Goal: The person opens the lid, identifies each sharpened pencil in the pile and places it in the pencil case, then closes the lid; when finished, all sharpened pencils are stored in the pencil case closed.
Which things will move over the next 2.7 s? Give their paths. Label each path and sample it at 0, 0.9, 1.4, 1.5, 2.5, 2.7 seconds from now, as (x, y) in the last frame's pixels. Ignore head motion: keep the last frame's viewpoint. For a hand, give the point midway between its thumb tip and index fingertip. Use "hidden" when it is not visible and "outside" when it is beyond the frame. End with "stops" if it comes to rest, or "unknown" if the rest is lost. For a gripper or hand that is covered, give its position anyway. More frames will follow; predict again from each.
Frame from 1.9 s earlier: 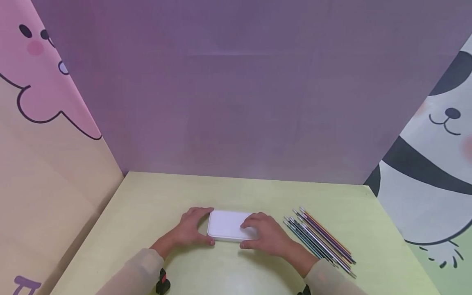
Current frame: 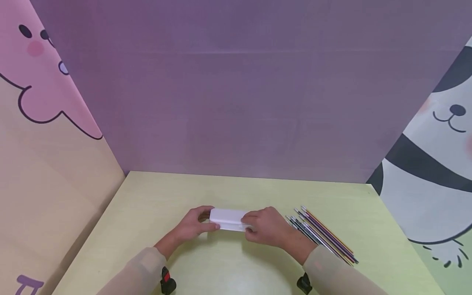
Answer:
right hand: (255, 223) (260, 220) (283, 221) (283, 220) (282, 196) (280, 196)

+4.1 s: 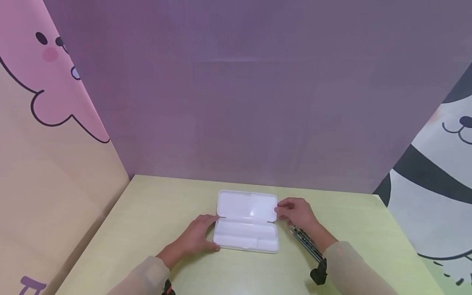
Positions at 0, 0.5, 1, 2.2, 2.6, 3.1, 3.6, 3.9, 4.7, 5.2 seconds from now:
dark blue pencil: hidden hidden hidden (333, 258) (332, 258) (332, 258) (331, 255) (330, 250) (288, 220) (258, 217)
right hand: (284, 206) (310, 213) (338, 234) (328, 243) (327, 243) (326, 243) (325, 241) (324, 240) (289, 212) (258, 209)

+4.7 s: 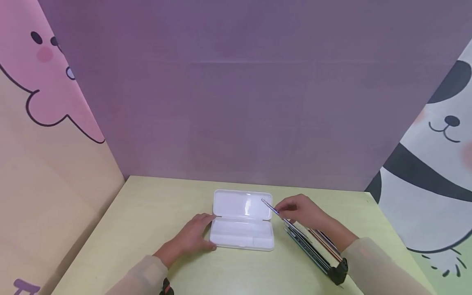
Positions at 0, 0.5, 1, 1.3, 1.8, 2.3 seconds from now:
dark blue pencil: (283, 218) (254, 215) (240, 225) (241, 229) stops
right hand: (285, 210) (254, 208) (241, 218) (242, 224) (242, 227) (246, 222)

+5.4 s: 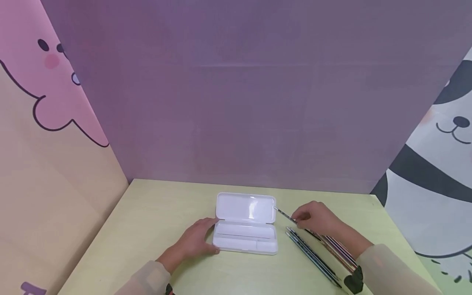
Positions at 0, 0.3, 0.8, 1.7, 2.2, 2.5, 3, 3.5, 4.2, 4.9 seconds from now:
dark green striped pencil: (299, 224) (277, 219) (248, 222) (243, 234) stops
right hand: (300, 220) (281, 215) (254, 219) (249, 229) (250, 229) (255, 224) (288, 219) (308, 233) (312, 239) (313, 236)

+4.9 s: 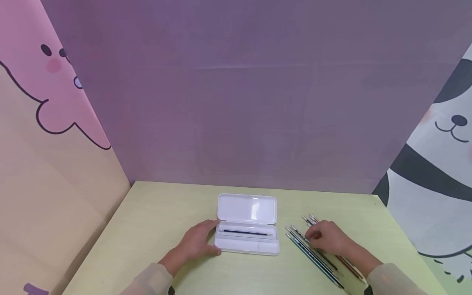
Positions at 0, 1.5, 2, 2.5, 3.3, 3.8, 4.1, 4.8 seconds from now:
dark green striped pencil: (314, 248) (246, 230) stops
right hand: (314, 237) (248, 225) (247, 230) (250, 229) (298, 230) (311, 241) stops

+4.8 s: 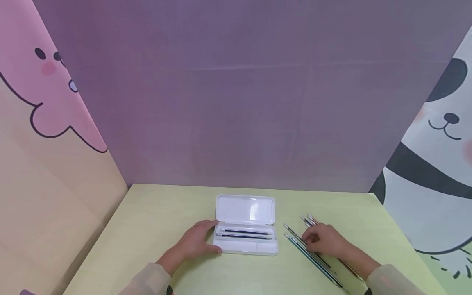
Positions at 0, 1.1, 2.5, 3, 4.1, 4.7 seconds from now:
dark green striped pencil: (309, 247) (261, 224) (244, 234) stops
right hand: (311, 241) (268, 220) (253, 229) (274, 220) (309, 244) (309, 243)

